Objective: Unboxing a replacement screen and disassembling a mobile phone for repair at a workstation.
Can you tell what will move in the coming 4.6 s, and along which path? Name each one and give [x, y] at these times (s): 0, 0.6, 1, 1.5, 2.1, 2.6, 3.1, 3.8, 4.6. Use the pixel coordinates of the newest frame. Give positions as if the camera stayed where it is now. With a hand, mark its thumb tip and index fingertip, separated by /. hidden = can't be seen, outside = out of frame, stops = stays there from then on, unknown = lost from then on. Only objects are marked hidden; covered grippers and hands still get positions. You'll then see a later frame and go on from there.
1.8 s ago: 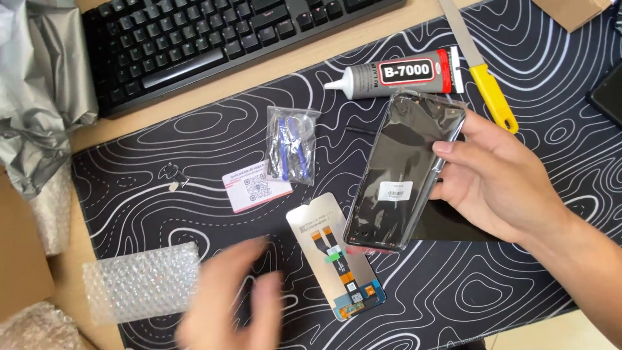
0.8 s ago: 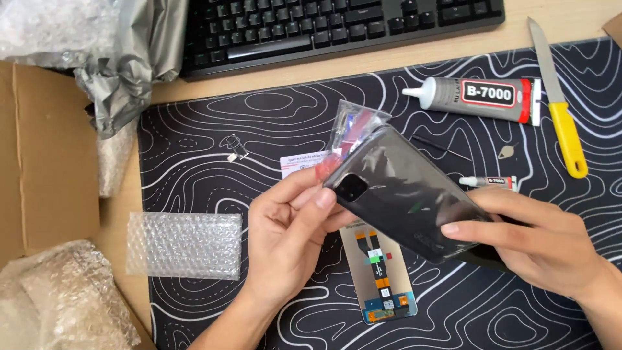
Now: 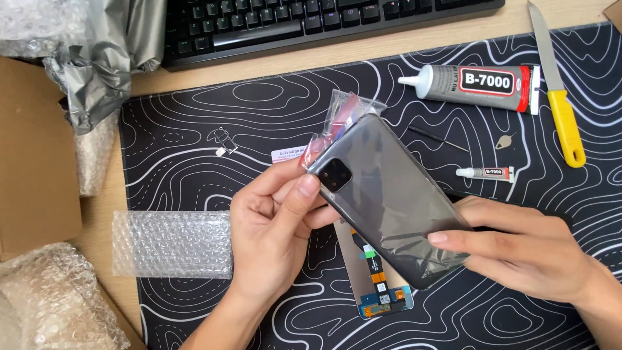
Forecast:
dark phone housing in clear plastic sleeve: [391, 200] [389, 197] [185, 217] [185, 201] stops
smartphone with black screen: [480, 252] [480, 252] [476, 232] [473, 240] [462, 265] [447, 254] [451, 284] [426, 277] [400, 233]
blue phone back cover: hidden hidden [422, 220] [408, 234] [405, 264] [402, 247] [415, 249] [395, 233] [415, 212]
left hand: [311, 184]/[321, 157] [331, 185]/[320, 154] [173, 169]/[154, 127] [329, 193]/[355, 189] [399, 267]/[423, 260] [426, 279]/[431, 240] [418, 273]/[425, 252] [397, 255]/[405, 237] [354, 204]/[351, 169]
right hand: [456, 249]/[442, 236] [436, 258]/[427, 213] [471, 281]/[452, 197] [459, 279]/[444, 196] [453, 292]/[436, 232] [439, 284]/[444, 222] [464, 262]/[443, 262] [445, 271]/[430, 260] [474, 284]/[423, 232]

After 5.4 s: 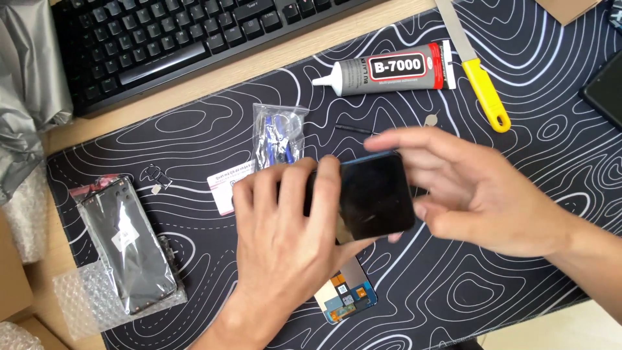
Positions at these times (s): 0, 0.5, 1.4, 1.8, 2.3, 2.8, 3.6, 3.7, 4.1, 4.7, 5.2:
smartphone with black screen: [350, 196] [343, 195] [336, 211] [335, 190] [346, 195] [361, 225] [369, 216] [372, 214] [358, 238] [342, 224] [345, 225]
blue phone back cover: [364, 157] [355, 156] [319, 140] [357, 182] [353, 187] [368, 224] [374, 209] [378, 206] [382, 236] [370, 237] [371, 237]
left hand: [392, 228]/[327, 162] [373, 201]/[321, 161] [325, 187]/[317, 167] [325, 176]/[295, 114] [307, 203]/[298, 132] [343, 227]/[325, 136] [346, 192]/[319, 125] [349, 192]/[326, 131] [352, 178]/[348, 164] [346, 167]/[335, 157] [349, 170]/[336, 157]
right hand: [416, 218]/[367, 149] [408, 215]/[373, 144] [398, 228]/[352, 179] [402, 252]/[335, 192] [377, 229]/[356, 164] [371, 253]/[325, 171] [388, 226]/[316, 148] [396, 226]/[317, 145] [383, 220]/[316, 156] [369, 217]/[305, 160] [371, 210]/[313, 163]

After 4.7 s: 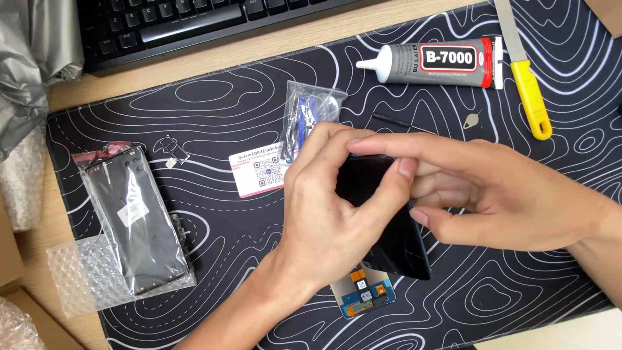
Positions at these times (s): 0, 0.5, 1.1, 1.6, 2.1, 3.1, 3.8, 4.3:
smartphone with black screen: [389, 222] [390, 223] [379, 203] [361, 207] [331, 184] [370, 173] [399, 168] [394, 175]
blue phone back cover: [420, 238] [419, 237] [416, 216] [396, 201] [360, 181] [388, 187] [476, 101] [582, 69]
left hand: [401, 162]/[388, 149] [405, 165]/[388, 150] [401, 196]/[383, 128] [321, 116]/[356, 128] [244, 87]/[294, 108] [382, 157]/[353, 63] [376, 196]/[336, 88] [346, 182]/[316, 148]
right hand: [415, 216]/[353, 150] [416, 209]/[359, 154] [413, 190]/[384, 139] [394, 219]/[383, 119] [372, 246]/[341, 203] [392, 223]/[370, 140] [476, 174]/[436, 117] outside/[511, 21]

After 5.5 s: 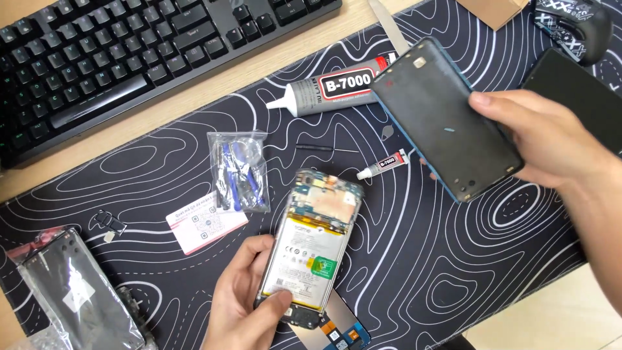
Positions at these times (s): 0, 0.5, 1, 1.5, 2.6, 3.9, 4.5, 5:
smartphone with black screen: [309, 248] [315, 257] [316, 243] [344, 237] [344, 237] [338, 236] [345, 230] [345, 228]
blue phone back cover: [447, 121] [513, 89] [455, 112] stops
small B-7000 glue tube: [384, 164] [384, 164] [384, 164] hidden hidden [355, 142] [375, 137] [375, 137]
left hand: [293, 292]/[283, 248] [320, 282]/[310, 236] [322, 269]/[306, 253] [350, 261]/[310, 269] [353, 261]/[313, 273] [350, 255]/[318, 253] [345, 210]/[338, 204] [342, 207]/[338, 214]
right hand: [476, 98]/[450, 125] [523, 93]/[535, 72] [420, 171]/[409, 147] [359, 230]/[327, 199] [355, 207]/[350, 207] [354, 219]/[352, 214] [361, 210]/[352, 203] [355, 218]/[354, 199]

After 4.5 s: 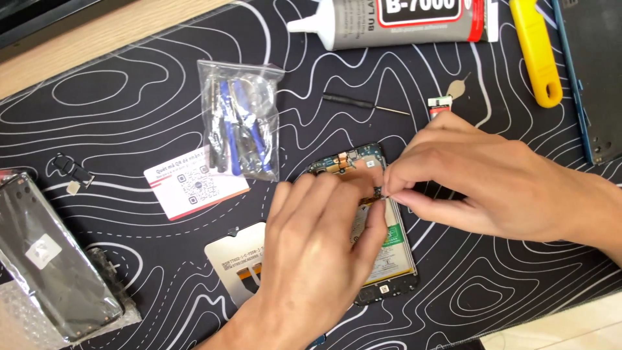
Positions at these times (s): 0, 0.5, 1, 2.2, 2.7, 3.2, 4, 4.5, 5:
smartphone with black screen: [374, 226] [374, 223] [374, 222] [372, 221] [371, 219] [370, 219] [371, 218] [371, 218] [370, 212]
left hand: [380, 202]/[371, 192] [377, 197]/[369, 205] [376, 195]/[365, 207] [373, 199]/[367, 205] [383, 211]/[377, 215] [372, 203]/[369, 190] [371, 196]/[365, 200] [379, 192]/[371, 200] [380, 192]/[367, 215]
right hand: [398, 200]/[388, 191] [386, 207]/[391, 185] [389, 194]/[412, 200] [401, 197]/[391, 179] [398, 209]/[387, 185] [387, 204]/[390, 190] [389, 195]/[387, 185] [384, 199]/[393, 187] [386, 197]/[395, 185]

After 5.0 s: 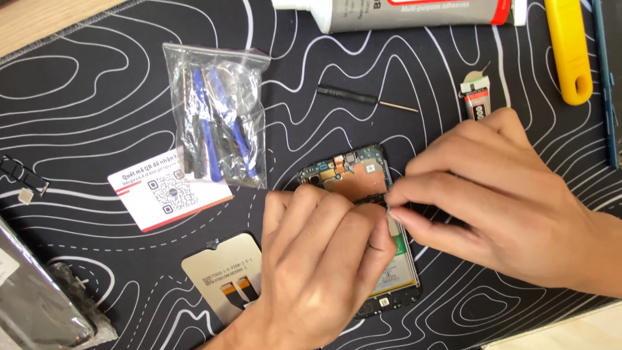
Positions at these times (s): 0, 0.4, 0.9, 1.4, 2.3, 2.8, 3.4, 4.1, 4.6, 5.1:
smartphone with black screen: [371, 230] [369, 223] [368, 222] [367, 220] [363, 221] [361, 223] [359, 224] [361, 222] [370, 218] [373, 223]
left hand: [384, 212]/[368, 235] [388, 210]/[374, 233] [387, 209]/[378, 235] [384, 213]/[376, 231] [388, 206]/[372, 234] [386, 204]/[365, 237] [370, 203]/[364, 234] [379, 208]/[367, 223] [376, 212]/[387, 198] [377, 221]/[388, 209]
right hand: [389, 210]/[399, 198] [393, 199]/[413, 206] [395, 209]/[422, 210] [395, 206]/[408, 213] [396, 222]/[409, 227] [403, 220]/[415, 233] [415, 216]/[427, 231] unknown

